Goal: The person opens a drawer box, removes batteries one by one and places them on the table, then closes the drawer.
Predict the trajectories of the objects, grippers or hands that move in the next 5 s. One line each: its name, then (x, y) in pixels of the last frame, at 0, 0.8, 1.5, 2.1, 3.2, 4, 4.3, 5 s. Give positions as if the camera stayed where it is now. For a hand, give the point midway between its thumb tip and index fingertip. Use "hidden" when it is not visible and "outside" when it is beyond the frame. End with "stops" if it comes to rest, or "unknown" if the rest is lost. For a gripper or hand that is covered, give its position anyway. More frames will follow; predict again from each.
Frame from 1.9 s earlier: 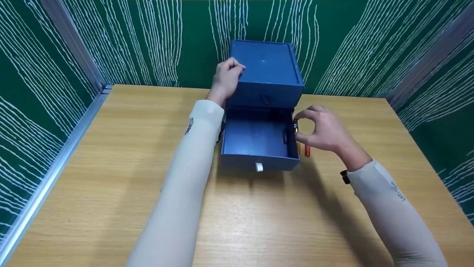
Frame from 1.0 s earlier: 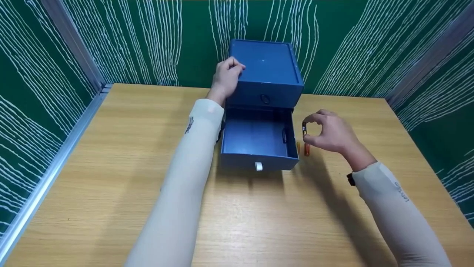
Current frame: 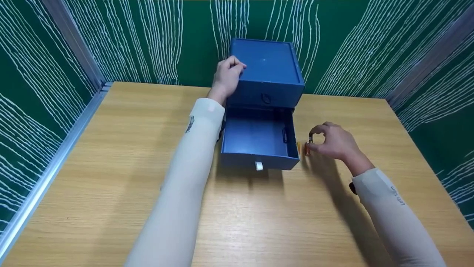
black and gold battery: (311, 139) (312, 144) (313, 148) (313, 148) (320, 154) (320, 154) (320, 154) hidden
right hand: (318, 138) (319, 144) (321, 148) (321, 149) (315, 128) (296, 132) stops

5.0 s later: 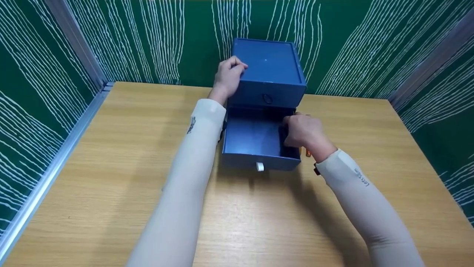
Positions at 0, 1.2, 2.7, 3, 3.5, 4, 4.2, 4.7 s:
blue battery: (284, 133) (284, 132) (285, 125) (287, 125) (292, 123) (294, 122) (295, 121) (299, 119)
right hand: (296, 133) (293, 131) (295, 124) (296, 124) (301, 123) (302, 120) (303, 120) (308, 118)

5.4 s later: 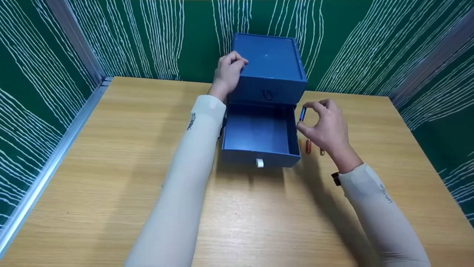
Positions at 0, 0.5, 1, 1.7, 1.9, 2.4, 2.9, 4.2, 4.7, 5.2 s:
blue battery: (302, 114) (304, 115) (304, 119) (299, 131) (299, 133) hidden hidden hidden hidden hidden
right hand: (311, 113) (313, 114) (312, 119) (307, 129) (307, 131) (304, 136) (302, 139) (313, 124) (316, 126) (301, 142)

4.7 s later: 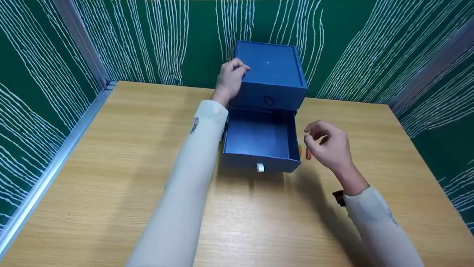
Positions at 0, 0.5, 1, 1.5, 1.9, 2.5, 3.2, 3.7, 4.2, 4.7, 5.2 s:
blue drawer with white pull tab: (261, 143) (261, 143) (261, 143) (261, 143) (262, 143) (262, 140) (261, 134) (263, 128) (263, 124) (263, 120) (262, 116)
right hand: (316, 132) (301, 147) (282, 169) (274, 174) (271, 173) (272, 169) (271, 161) (273, 152) (273, 142) (270, 133) (269, 124)

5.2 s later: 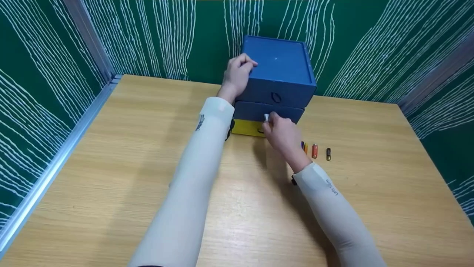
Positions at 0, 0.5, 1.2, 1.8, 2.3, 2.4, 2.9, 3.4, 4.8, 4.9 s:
yellow drawer with black loop handle: (261, 129) (261, 129) (261, 129) (263, 129) (262, 135) (262, 137) (262, 143) (263, 149) stops
right hand: (276, 122) (275, 125) (269, 141) (270, 142) (268, 153) (268, 156) (270, 168) (273, 179) (276, 144) (275, 144)

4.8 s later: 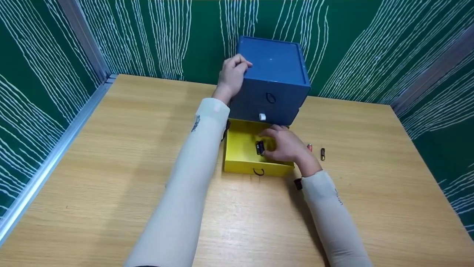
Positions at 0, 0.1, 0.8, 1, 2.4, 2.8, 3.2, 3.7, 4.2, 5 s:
purple battery: (262, 148) (262, 148) (263, 147) (263, 147) (261, 144) (264, 142) (269, 142) (275, 139) (285, 140) (294, 142)
right hand: (271, 144) (270, 144) (270, 146) (270, 146) (270, 144) (273, 141) (277, 142) (284, 140) (293, 140) (303, 142)

